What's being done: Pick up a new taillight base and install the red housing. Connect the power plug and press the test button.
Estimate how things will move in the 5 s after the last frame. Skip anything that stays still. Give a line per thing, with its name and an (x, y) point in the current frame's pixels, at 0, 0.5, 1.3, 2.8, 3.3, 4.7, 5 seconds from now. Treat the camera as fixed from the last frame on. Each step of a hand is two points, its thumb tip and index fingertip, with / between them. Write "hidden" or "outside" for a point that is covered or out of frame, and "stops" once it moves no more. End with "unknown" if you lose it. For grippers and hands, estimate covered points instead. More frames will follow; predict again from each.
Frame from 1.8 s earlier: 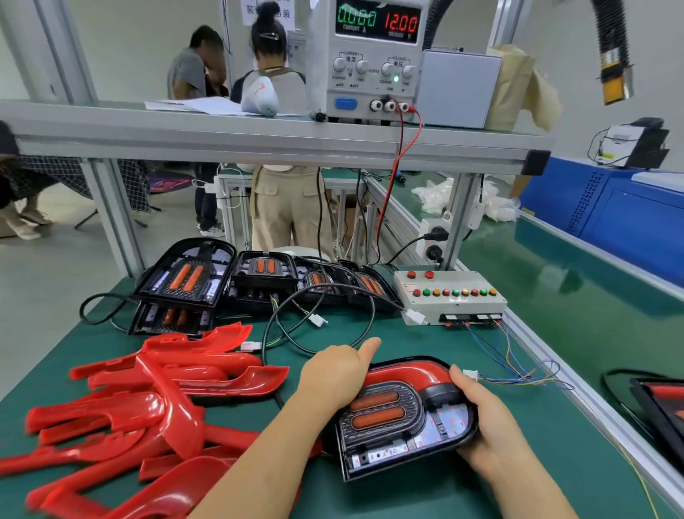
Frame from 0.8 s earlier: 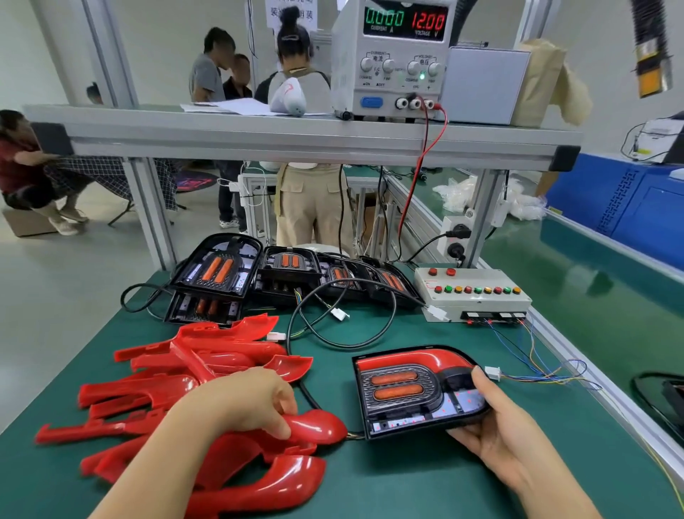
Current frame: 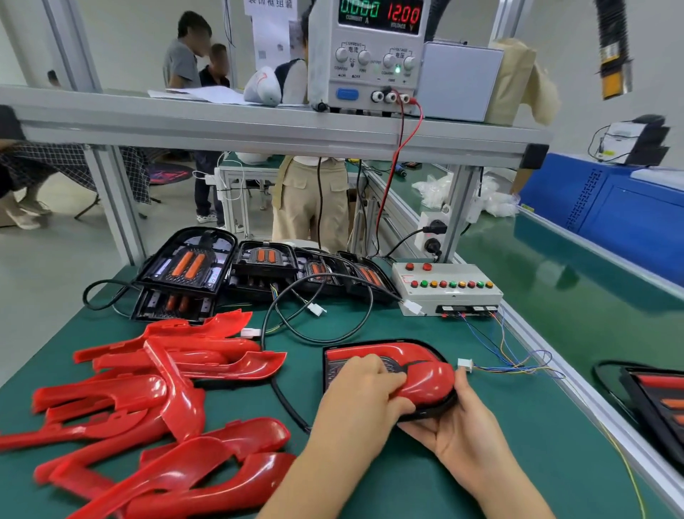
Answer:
black taillight with red trim and cable: (387, 377) (386, 376) (397, 370) (406, 402) (405, 395) stops
curved red housing piece: (419, 383) (419, 391) (417, 392) (428, 421) (428, 409) stops
white test plug with colored wires: (465, 366) (465, 366) (465, 366) (465, 366) (465, 366) (442, 322) (440, 332)
left hand: (417, 389)/(410, 364) (405, 447)/(405, 416) (375, 371)/(369, 364) (342, 285)/(340, 273) (380, 301)/(385, 282) (416, 307)/(418, 306) (426, 325)/(419, 322)
right hand: (453, 366)/(407, 372) (434, 369)/(405, 373) (444, 365)/(417, 367) (450, 373)/(445, 397) (461, 373)/(470, 412) (451, 320)/(445, 318) (446, 328)/(441, 327)

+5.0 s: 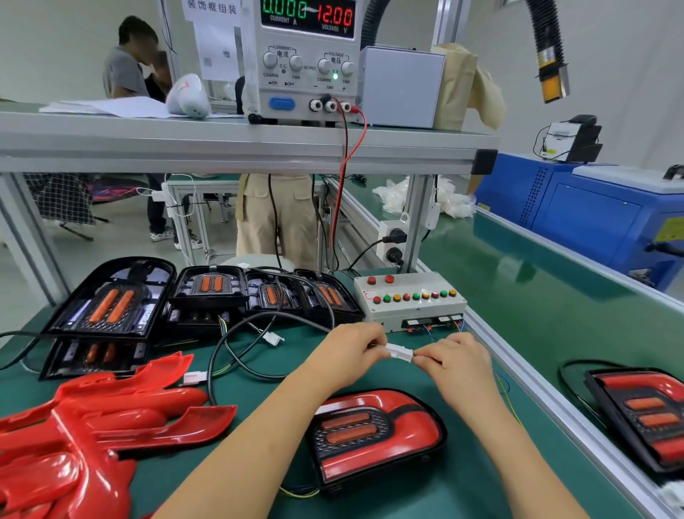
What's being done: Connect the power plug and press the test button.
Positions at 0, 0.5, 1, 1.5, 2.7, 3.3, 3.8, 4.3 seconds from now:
black taillight with red trim and cable: (374, 436) (374, 436) (374, 436) (374, 436) (363, 383) stops
curved red housing piece: (395, 448) (395, 448) (395, 448) (395, 448) (387, 377) stops
white test plug with colored wires: (406, 354) (402, 369) (402, 374) (410, 369) (426, 388) stops
left hand: (390, 349)/(384, 344) (389, 365)/(388, 358) (393, 365)/(391, 363) (397, 364)/(397, 350) (335, 372)/(337, 395) (326, 380)/(338, 399) stops
right hand: (412, 348)/(407, 346) (405, 361)/(400, 355) (404, 367)/(400, 362) (417, 363)/(411, 359) (404, 320)/(383, 292) (397, 320)/(377, 290) (412, 318)/(399, 288) (415, 319)/(405, 290)

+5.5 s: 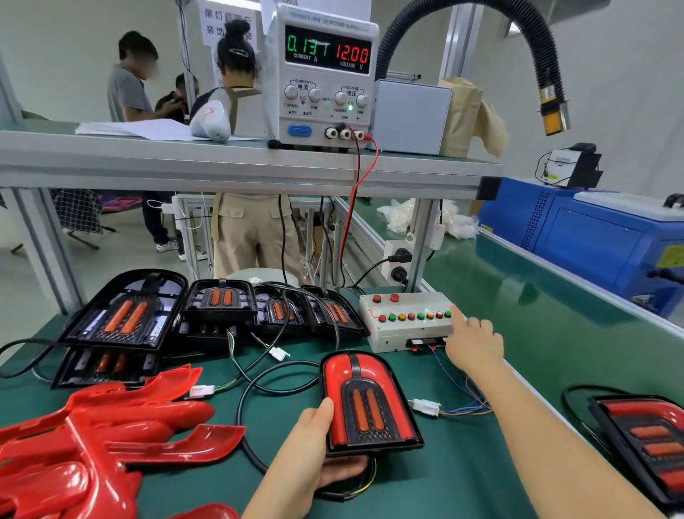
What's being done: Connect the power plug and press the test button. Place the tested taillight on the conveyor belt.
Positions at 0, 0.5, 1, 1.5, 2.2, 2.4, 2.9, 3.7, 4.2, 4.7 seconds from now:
black taillight with red trim and cable: (370, 405) (352, 418) (341, 415) (341, 415) (341, 415) (341, 415) (362, 410) (362, 412) (384, 407) (424, 362)
curved red housing piece: (395, 399) (384, 416) (400, 440) (400, 440) (400, 440) (400, 440) (383, 409) (410, 408) (444, 398) (501, 360)
left hand: (331, 398)/(342, 417) (305, 395)/(308, 387) (412, 404)/(403, 396) (426, 397)/(411, 397) (332, 348)/(326, 347) (255, 378)/(230, 370) (282, 347)/(282, 358) (299, 335)/(310, 342) (318, 320)/(323, 334) (380, 345)/(370, 310)
right hand: (458, 334)/(455, 309) (436, 401)/(441, 404) (441, 408)/(442, 405) (442, 403)/(440, 404) (458, 387)/(452, 381) (401, 392)/(423, 427) (371, 409)/(368, 416) (371, 414)/(364, 397) (396, 403)/(390, 396) (438, 352)/(428, 352)

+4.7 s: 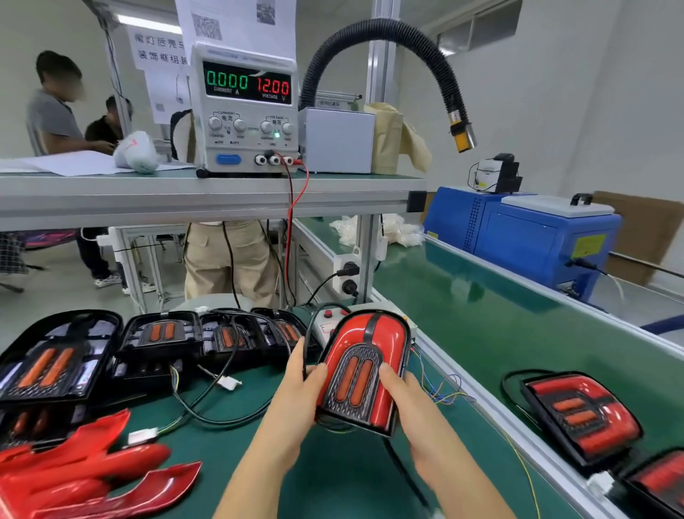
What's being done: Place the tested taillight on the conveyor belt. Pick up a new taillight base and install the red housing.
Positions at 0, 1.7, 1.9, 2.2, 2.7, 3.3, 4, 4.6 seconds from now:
black taillight with red trim and cable: (361, 371) hidden (503, 352) (494, 358) stops
black taillight base with orange strips and cable: (51, 358) (51, 358) (51, 358) (51, 358) (51, 358) (36, 356) (176, 344) (222, 380)
left hand: (325, 360)/(314, 327) (322, 409)/(335, 417) (322, 409)/(335, 417) (329, 410)/(339, 419) (60, 326)/(13, 322) outside (143, 338)/(148, 335) outside

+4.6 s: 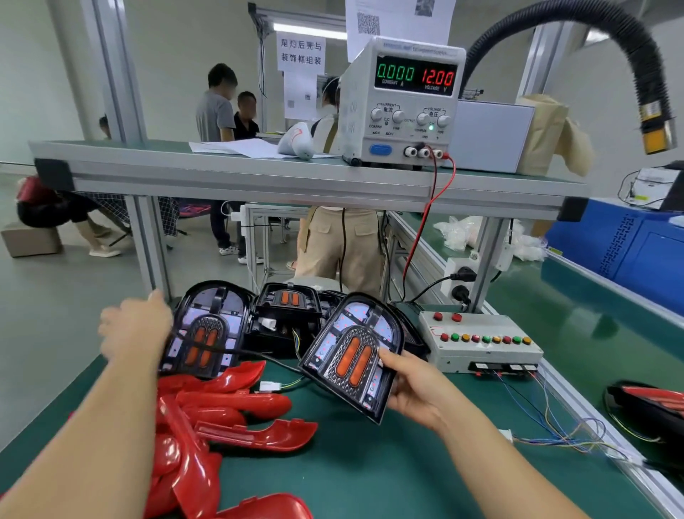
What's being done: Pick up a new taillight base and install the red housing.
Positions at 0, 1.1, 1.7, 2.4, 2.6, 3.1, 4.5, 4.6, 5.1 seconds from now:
black taillight base with orange strips and cable: (354, 357) (397, 433) (422, 485) (417, 494) (391, 473) (387, 469) (394, 464) (392, 465) (390, 469)
curved red housing piece: hidden outside outside outside outside outside (383, 474) (381, 484) outside
left hand: (151, 296)/(128, 318) (269, 264)/(277, 266) (379, 367)/(385, 315) outside/(411, 456) (355, 518)/(373, 430) outside/(230, 498) (422, 470)/(435, 423) (420, 496)/(428, 443) outside/(429, 490)
right hand: (372, 356)/(364, 349) (412, 414)/(402, 414) (442, 461)/(416, 451) (461, 439)/(425, 455) (432, 443)/(414, 451) (433, 449)/(412, 448) (446, 452)/(407, 446) (445, 452)/(405, 445) (450, 454)/(406, 463)

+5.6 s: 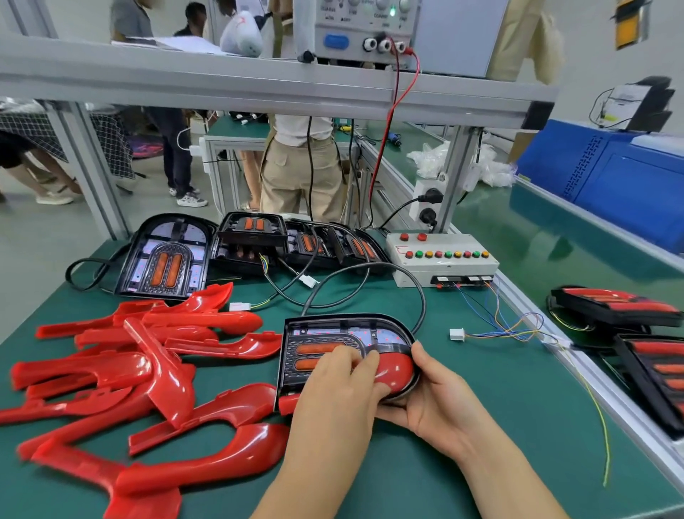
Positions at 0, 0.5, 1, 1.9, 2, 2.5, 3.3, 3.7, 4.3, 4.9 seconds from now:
black taillight base with orange strips and cable: (348, 360) (348, 360) (347, 357) (350, 362) (351, 361) (360, 350) (386, 337) (391, 339) (382, 333) (379, 345)
curved red housing piece: (382, 375) (384, 377) (378, 371) (382, 378) (383, 377) (386, 370) (407, 361) (415, 363) (410, 352) (395, 367)
left hand: (387, 385)/(393, 344) (387, 386)/(371, 372) (379, 391)/(364, 377) (374, 382)/(367, 360) (371, 386)/(369, 361) (368, 363)/(362, 343) (353, 354)/(357, 334) (364, 373)/(361, 331) (376, 380)/(351, 336) (331, 334)/(332, 354)
right hand: (404, 344)/(366, 352) (407, 344)/(368, 352) (407, 342)/(366, 353) (392, 355)/(377, 349) (392, 356)/(377, 349) (400, 352)/(386, 341) (456, 324)/(419, 321) (465, 325)/(423, 320) (407, 351)/(426, 303) (422, 327)/(404, 334)

